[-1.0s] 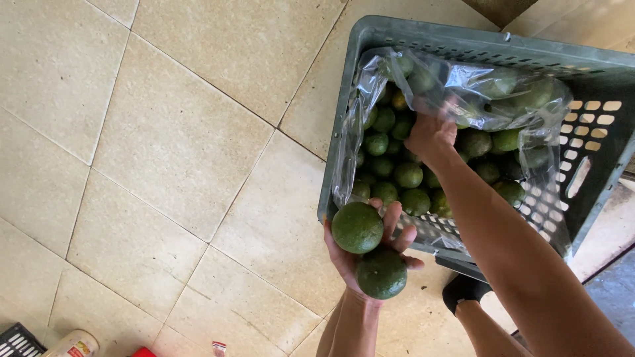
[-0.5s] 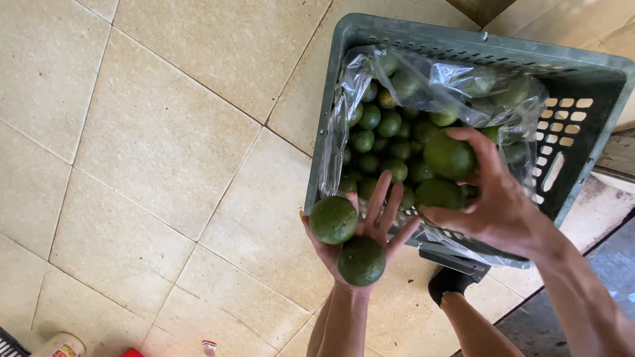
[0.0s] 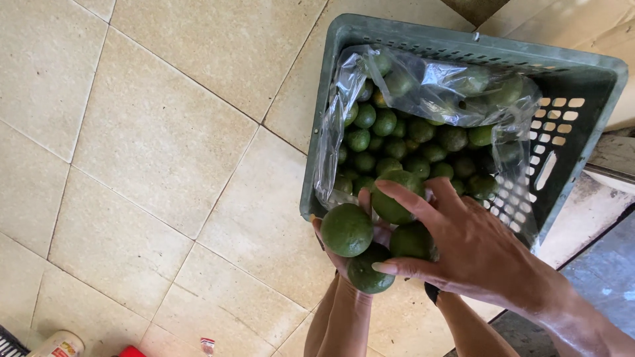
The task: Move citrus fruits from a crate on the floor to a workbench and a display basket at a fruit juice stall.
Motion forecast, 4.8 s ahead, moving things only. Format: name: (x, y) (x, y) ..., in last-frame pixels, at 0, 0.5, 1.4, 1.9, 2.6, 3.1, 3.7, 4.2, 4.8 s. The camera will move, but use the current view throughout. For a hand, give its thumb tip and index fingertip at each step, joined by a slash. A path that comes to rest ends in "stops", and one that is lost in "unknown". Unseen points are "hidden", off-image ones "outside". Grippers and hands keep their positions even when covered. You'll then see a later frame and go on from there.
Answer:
green citrus fruit: (398, 195) (407, 210) hidden hidden hidden hidden hidden hidden hidden
green citrus fruit: (412, 242) (421, 263) hidden hidden hidden hidden hidden hidden hidden
yellow-green citrus fruit: hidden hidden (358, 136) outside hidden hidden hidden hidden hidden
left hand: (309, 220)/(365, 191) (326, 260)/(360, 238) unknown
right hand: (386, 268)/(384, 183) (377, 139)/(382, 95) (354, 154)/(381, 93) outside unknown

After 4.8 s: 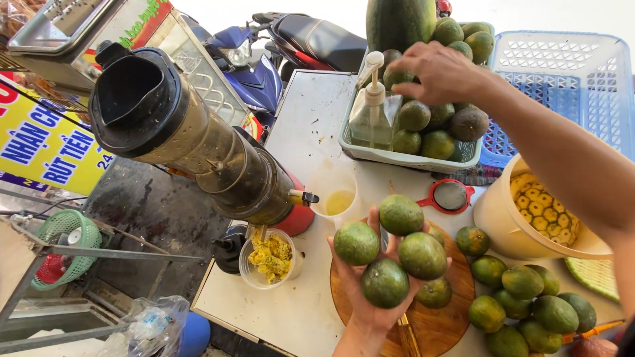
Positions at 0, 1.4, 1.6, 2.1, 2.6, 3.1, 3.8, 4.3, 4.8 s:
green citrus fruit: (356, 243) (369, 200) (374, 208) (389, 210) (410, 217) (379, 249) (364, 270) (353, 271) (383, 267)
dark green citrus fruit: (385, 284) (399, 233) (402, 241) (400, 251) (414, 263) (384, 285) (367, 311) (350, 308) hidden
green citrus fruit: (401, 214) (450, 79) (450, 79) (450, 79) (450, 79) (450, 79) (450, 79) hidden hidden
green citrus fruit: (422, 255) (413, 194) (421, 145) (418, 83) (415, 86) (415, 86) (415, 86) (415, 86) hidden
left hand: (327, 239)/(374, 208) (341, 196)/(390, 170) (348, 205)/(394, 182) (363, 204)/(393, 193) (390, 207)/(422, 202) (361, 238)/(384, 243) (347, 256)/(371, 264) (352, 266)/(357, 260) (402, 283)/(381, 248)
right hand: (398, 91)/(391, 65) (420, 224)/(382, 179) (424, 178)/(407, 139) (416, 114)/(420, 82) (416, 239)/(387, 204) (452, 232)/(438, 198) (428, 272)/(404, 220) (516, 316)/(507, 270) outside/(587, 319)

